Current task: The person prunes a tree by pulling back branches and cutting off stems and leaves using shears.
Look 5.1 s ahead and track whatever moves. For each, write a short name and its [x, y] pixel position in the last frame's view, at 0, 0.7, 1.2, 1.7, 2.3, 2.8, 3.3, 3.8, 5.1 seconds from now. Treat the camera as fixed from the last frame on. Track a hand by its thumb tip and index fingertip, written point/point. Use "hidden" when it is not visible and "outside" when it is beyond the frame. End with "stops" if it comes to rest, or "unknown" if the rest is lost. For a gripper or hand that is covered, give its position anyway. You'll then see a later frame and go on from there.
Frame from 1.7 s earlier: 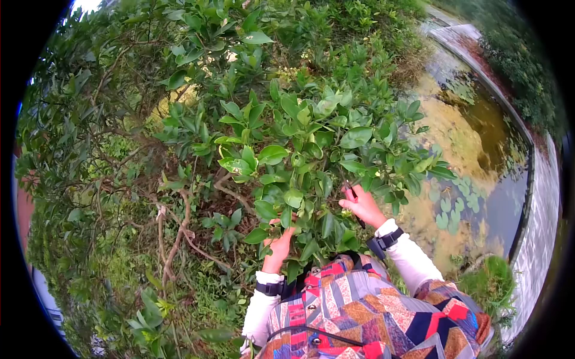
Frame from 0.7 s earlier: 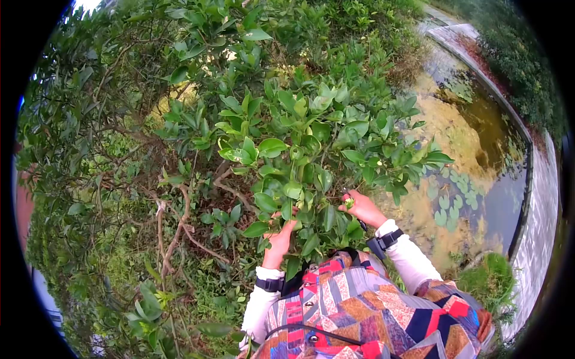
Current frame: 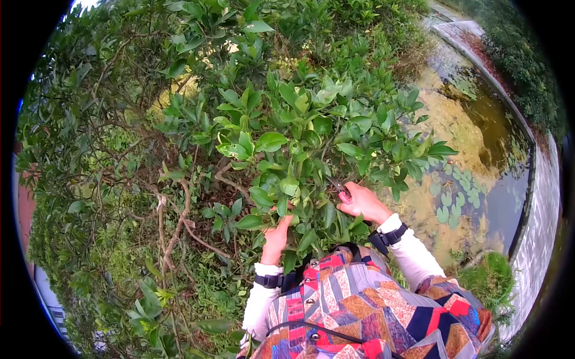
black pruning shears: [342, 189] [345, 204] [344, 205] [343, 200] [347, 204] [377, 195] [342, 207] [342, 201] [347, 206]
leafy citrus branch: [297, 174] [301, 172] [306, 173] [310, 174] [308, 177] [302, 177] [306, 178] stops
left hand: [290, 212]/[288, 205] [295, 210]/[294, 202] [301, 214]/[302, 205] [307, 218]/[307, 210] [298, 220]/[296, 217] [292, 216]/[291, 211] [297, 222]/[297, 220] [305, 220]/[307, 216] [303, 220]/[304, 214]
right hand: [341, 203]/[350, 193] [343, 208]/[337, 210] [345, 198]/[335, 211] [348, 183]/[340, 201] [348, 193]/[345, 206] [378, 184]/[368, 194] [344, 198]/[335, 212] [342, 186]/[334, 199] [342, 193]/[342, 203]

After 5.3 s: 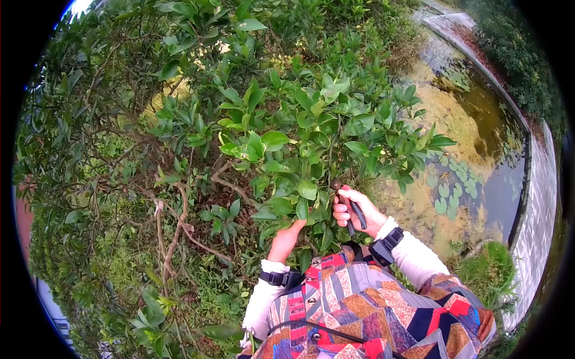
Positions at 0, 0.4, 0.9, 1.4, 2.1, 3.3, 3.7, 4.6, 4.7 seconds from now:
black pruning shears: [344, 199] [345, 196] [346, 197] [360, 202] [349, 202] [344, 194] [342, 192] [347, 198] [348, 204]
right hand: [341, 187]/[340, 198] [347, 182]/[341, 196] [345, 184]/[342, 198] [361, 200]/[353, 207] [345, 196]/[345, 205] [347, 178]/[337, 196] [345, 176]/[341, 194] [346, 189]/[342, 201] [348, 197]/[345, 208]

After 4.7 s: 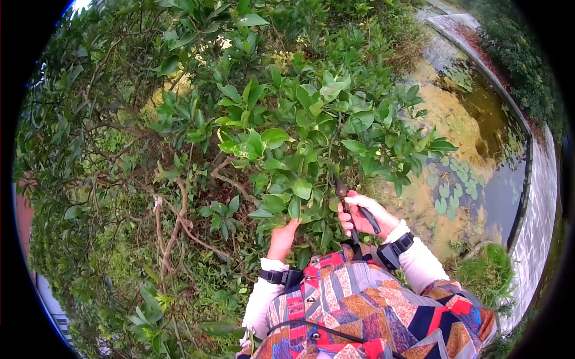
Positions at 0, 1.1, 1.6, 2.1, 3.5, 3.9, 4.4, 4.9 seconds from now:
black pruning shears: [348, 203] [350, 187] [348, 187] [347, 188] [348, 188] [349, 184] [347, 182] [341, 185]
leafy citrus branch: [306, 175] [312, 173] [312, 173] [313, 173] [316, 175] [319, 177] stops
left hand: [299, 215]/[298, 208] [305, 216]/[306, 208] [305, 220]/[306, 214] [305, 221]/[304, 215] [306, 218]/[304, 212] [309, 218]/[307, 212] [312, 220]/[311, 214] [314, 219]/[312, 213]
right hand: [348, 196]/[344, 207] [354, 198]/[364, 193] [352, 197]/[362, 191] [351, 196]/[361, 189] [355, 194]/[361, 179] [360, 190]/[362, 175] [358, 189]/[359, 174] [349, 190]/[351, 177]

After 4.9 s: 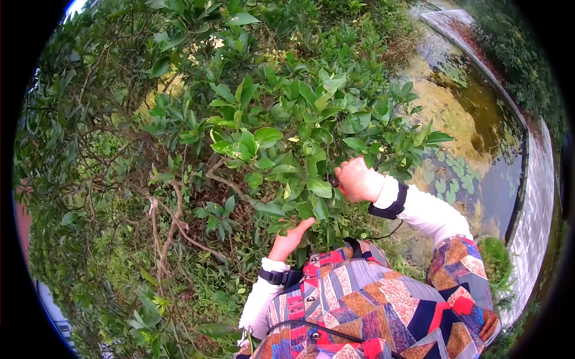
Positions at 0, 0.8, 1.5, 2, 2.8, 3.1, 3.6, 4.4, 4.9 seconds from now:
black pruning shears: [337, 182] [341, 188] [361, 186] [357, 132] [357, 143] [374, 169] [365, 212] [374, 166] [339, 160]
leafy citrus branch: [317, 173] [314, 174] [308, 166] [306, 161] [293, 152] [289, 152] [300, 153] [294, 152] [287, 158]
left hand: [311, 218]/[308, 212] [301, 216]/[298, 210] [295, 208]/[292, 199] [299, 206]/[296, 197] [270, 191]/[270, 191] [265, 193]/[265, 189] [274, 197]/[277, 193] [270, 200]/[267, 199] [275, 205]/[268, 198]
right hand: [345, 187]/[346, 174] [349, 194]/[356, 185] [364, 188]/[359, 194] [367, 120]/[346, 124] [375, 123]/[350, 132] [386, 157]/[363, 165] [365, 201]/[354, 208] [365, 162]/[367, 162] [338, 171]/[346, 163]

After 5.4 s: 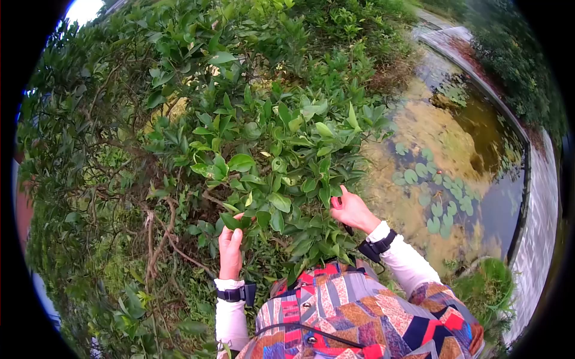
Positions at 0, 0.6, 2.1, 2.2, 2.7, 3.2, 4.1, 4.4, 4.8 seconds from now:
black pruning shears: [339, 201] [397, 223] [315, 179] [315, 180] [322, 180] [321, 178] [307, 173] [312, 176] [312, 155]
leafy citrus branch: [292, 186] [346, 185] [316, 198] [314, 202] [322, 203] [312, 200] [303, 202] [308, 206] [303, 206]
left hand: [242, 227]/[242, 214] [250, 219]/[245, 207] [296, 209]/[283, 190] [293, 204]/[278, 183] [302, 197]/[304, 193] [293, 199]/[296, 195] [286, 205]/[288, 202] [290, 207]/[294, 204] [284, 206]/[287, 203]
right hand: [334, 208]/[340, 199] [393, 213]/[391, 211] [318, 187]/[329, 176] [318, 189]/[328, 178] [325, 189]/[335, 184] [322, 189]/[330, 181] [315, 181]/[322, 172] [316, 182]/[325, 176] [315, 163]/[328, 156]

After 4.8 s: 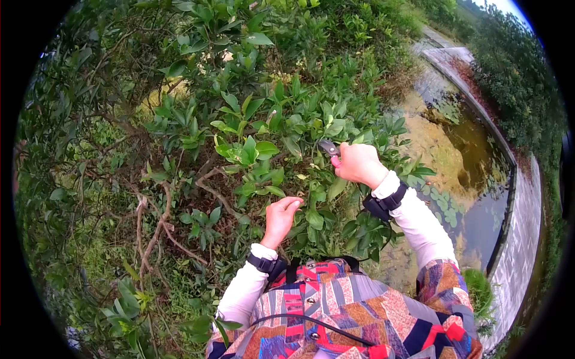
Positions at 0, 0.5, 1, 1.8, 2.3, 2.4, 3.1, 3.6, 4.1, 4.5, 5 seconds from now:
black pruning shears: [333, 152] [315, 150] [322, 151] [331, 151] [322, 154] [322, 156] [350, 166] [340, 163] [356, 164] [344, 169] [326, 187]
leafy citrus branch: [316, 201] [316, 199] [317, 201] [314, 200] [315, 203] [316, 204] [310, 202] [306, 203] [287, 198] [275, 195] [277, 194]
left hand: [297, 200]/[300, 197] [298, 201]/[301, 198] [298, 201]/[301, 198] [293, 201]/[296, 198] [296, 204]/[299, 201] [297, 205]/[299, 202] [289, 203]/[292, 199] [286, 204]/[289, 201] [264, 197]/[268, 195] [250, 192]/[254, 188] [253, 193]/[257, 189]
right hand: [336, 159]/[347, 154] [325, 158]/[329, 150] [324, 155]/[334, 155] [332, 162]/[343, 158] [326, 162]/[336, 158] [327, 163]/[336, 162] [334, 157]/[343, 164] [325, 157]/[336, 164] [343, 150]/[348, 160] [343, 181]/[351, 176] [336, 202]/[341, 186]

